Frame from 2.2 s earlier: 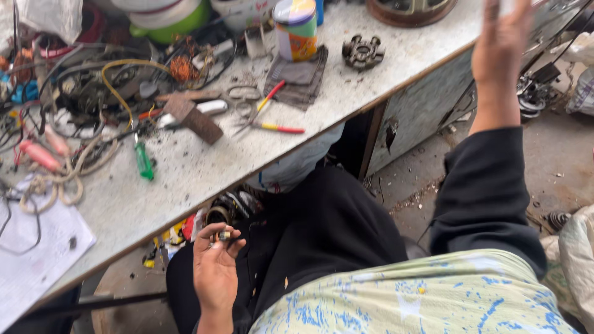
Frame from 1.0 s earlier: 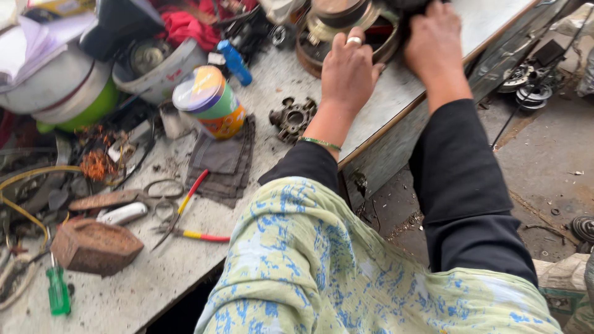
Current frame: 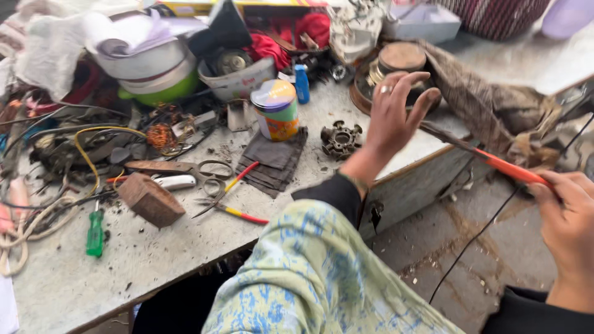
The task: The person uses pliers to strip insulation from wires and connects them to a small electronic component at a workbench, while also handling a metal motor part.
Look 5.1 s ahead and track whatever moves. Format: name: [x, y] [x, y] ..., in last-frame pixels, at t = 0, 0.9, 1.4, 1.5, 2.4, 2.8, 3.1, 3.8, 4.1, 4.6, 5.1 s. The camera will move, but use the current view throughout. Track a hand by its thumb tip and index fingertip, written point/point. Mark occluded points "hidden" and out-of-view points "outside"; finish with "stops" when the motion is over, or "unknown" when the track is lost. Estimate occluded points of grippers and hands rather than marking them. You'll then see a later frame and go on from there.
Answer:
orange-handled cutting pliers: [478, 153] [219, 303] outside outside outside outside outside outside outside outside outside
left hand: [436, 95]/[424, 73] [196, 315]/[224, 309] outside outside outside outside outside outside outside outside outside
right hand: [537, 186]/[539, 183] outside outside outside outside outside outside outside outside outside outside

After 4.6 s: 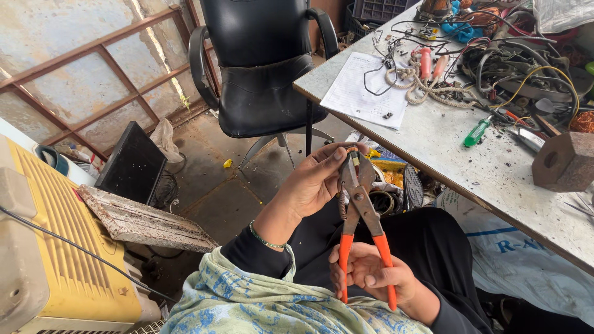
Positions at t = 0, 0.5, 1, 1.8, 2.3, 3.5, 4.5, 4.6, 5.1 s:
orange-handled cutting pliers: [362, 218] [360, 225] [377, 216] [452, 200] [449, 192] [437, 168] [431, 166] [435, 165] [435, 169]
small dark electronic component: [354, 159] [352, 171] [384, 156] [501, 172] [496, 173] [487, 160] [481, 156] [480, 155] [484, 159]
large rusty scissors: outside outside outside outside outside [580, 181] outside outside outside
left hand: [338, 150]/[360, 149] [339, 157]/[360, 162] [360, 152]/[386, 142] [418, 274]/[401, 198] [407, 236]/[414, 190] [391, 190]/[411, 154] [389, 192]/[400, 157] [389, 190]/[399, 165] [402, 198]/[407, 182]
right hand: [373, 281]/[332, 259] [362, 286]/[333, 254] [378, 278]/[349, 245] [415, 211]/[412, 201] [399, 223]/[410, 204] [569, 189]/[592, 172] outside [593, 207]/outside [485, 178]/[490, 157]

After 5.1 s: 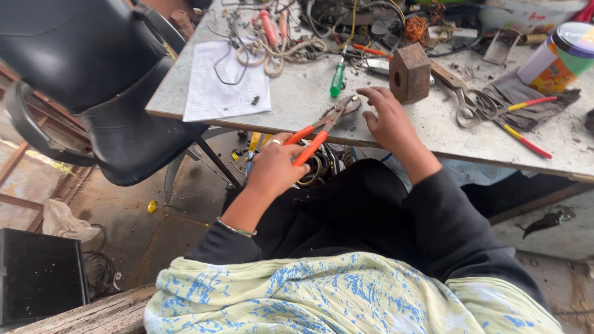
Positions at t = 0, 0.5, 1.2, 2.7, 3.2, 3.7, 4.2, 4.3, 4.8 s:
orange-handled cutting pliers: [321, 127] [325, 127] [322, 129] [308, 125] [341, 135] [350, 142] [348, 141] [349, 142] [343, 139]
small dark electronic component: [355, 98] [363, 101] [361, 102] [347, 104] [386, 105] [389, 117] [389, 117] [390, 116] [383, 112]
large rusty scissors: [459, 90] [459, 90] [459, 90] outside outside [464, 136] [485, 128] [435, 146] [471, 113]
left hand: [306, 169]/[304, 151] [296, 170]/[310, 144] [294, 174]/[293, 142] [287, 162]/[274, 133] [325, 171]/[313, 156] [325, 179]/[310, 147] [322, 180]/[308, 143] [322, 179]/[309, 141] [322, 178]/[307, 149]
right hand: [364, 115]/[359, 94] [366, 106]/[360, 95] [367, 112]/[364, 97] outside [473, 194]/[508, 152] [429, 173]/[458, 137] [451, 158]/[472, 123] [433, 163]/[437, 129] [469, 123]/[479, 91]

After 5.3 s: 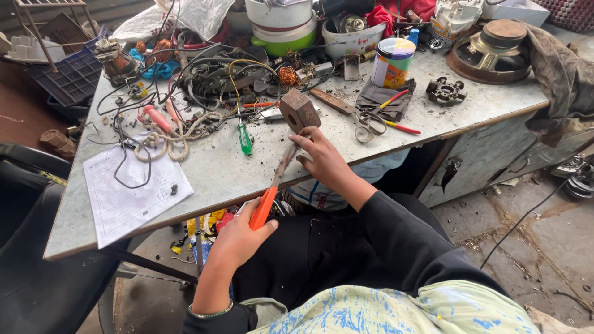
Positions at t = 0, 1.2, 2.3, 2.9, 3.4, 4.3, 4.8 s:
orange-handled cutting pliers: [275, 186] [329, 109] [296, 184] [249, 205] [241, 218] [235, 207] [234, 208]
small dark electronic component: hidden [499, 120] [423, 142] [342, 155] [287, 164] [262, 163] [262, 164]
left hand: [276, 225]/[257, 198] [333, 107]/[334, 104] [311, 186]/[316, 155] [249, 273]/[257, 225] [226, 293]/[233, 250] [220, 271]/[229, 234] [217, 273]/[231, 233]
right hand: [303, 160]/[290, 136] [485, 123]/[495, 110] [427, 148]/[425, 138] [352, 177]/[347, 170] [291, 171]/[286, 158] [268, 167]/[260, 159] [266, 171]/[258, 162]

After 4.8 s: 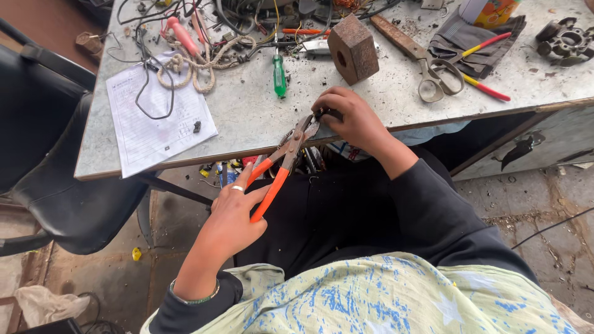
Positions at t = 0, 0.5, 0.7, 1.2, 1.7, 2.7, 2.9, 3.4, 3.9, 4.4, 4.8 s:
orange-handled cutting pliers: [281, 159] [278, 158] [281, 159] [274, 150] [268, 141] [283, 145] [280, 145] [282, 110] [292, 90] [291, 100] [291, 100]
small dark electronic component: [319, 113] [320, 118] [321, 119] [318, 113] [305, 102] [320, 115] [328, 113] [351, 106] stops
red and yellow handled snips: [464, 66] [464, 66] [464, 66] [464, 66] [464, 66] [464, 66] [464, 66] [464, 75] [524, 50] outside [333, 138]
left hand: [258, 223]/[275, 185] [261, 209]/[248, 169] [270, 209]/[252, 165] [257, 195]/[249, 156] [257, 186]/[241, 153] [271, 188]/[256, 150] [266, 190]/[263, 147] [286, 152]/[270, 115] [295, 137]/[282, 107] [321, 191]/[314, 168] [323, 195]/[314, 162]
right hand: [323, 122]/[316, 111] [325, 126]/[311, 111] [326, 126]/[312, 113] [328, 130]/[311, 103] [331, 119]/[317, 98] [331, 120]/[316, 104] [335, 110]/[323, 96] [469, 104]/[471, 84] [513, 66]/[510, 55] outside [369, 161]/[356, 142]

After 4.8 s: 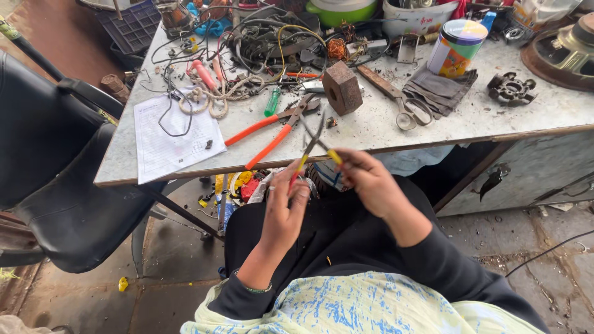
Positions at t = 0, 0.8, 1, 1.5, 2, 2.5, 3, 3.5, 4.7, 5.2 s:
small dark electronic component: [331, 122] [331, 122] [331, 122] [326, 122] [319, 132] [321, 134] [322, 134] [350, 145] [522, 211] [488, 208]
red and yellow handled snips: [316, 148] [294, 166] [293, 165] [297, 162] [301, 154] [306, 154] [307, 152] [327, 167] [458, 207] [442, 207]
left hand: [306, 190]/[299, 163] [316, 209]/[272, 160] [307, 206]/[274, 157] [297, 198]/[286, 161] [299, 189]/[290, 154] [304, 188]/[289, 152] [304, 186]/[292, 154] [314, 199]/[310, 161] [420, 228]/[440, 190] [433, 222]/[429, 199]
right hand: [346, 169]/[335, 153] [307, 185]/[298, 175] [329, 161]/[326, 149] [333, 127]/[323, 113] [324, 137]/[316, 124] [327, 137]/[316, 127] [328, 142]/[316, 129] [350, 157]/[338, 143] [483, 219]/[486, 197] [468, 217]/[467, 199]

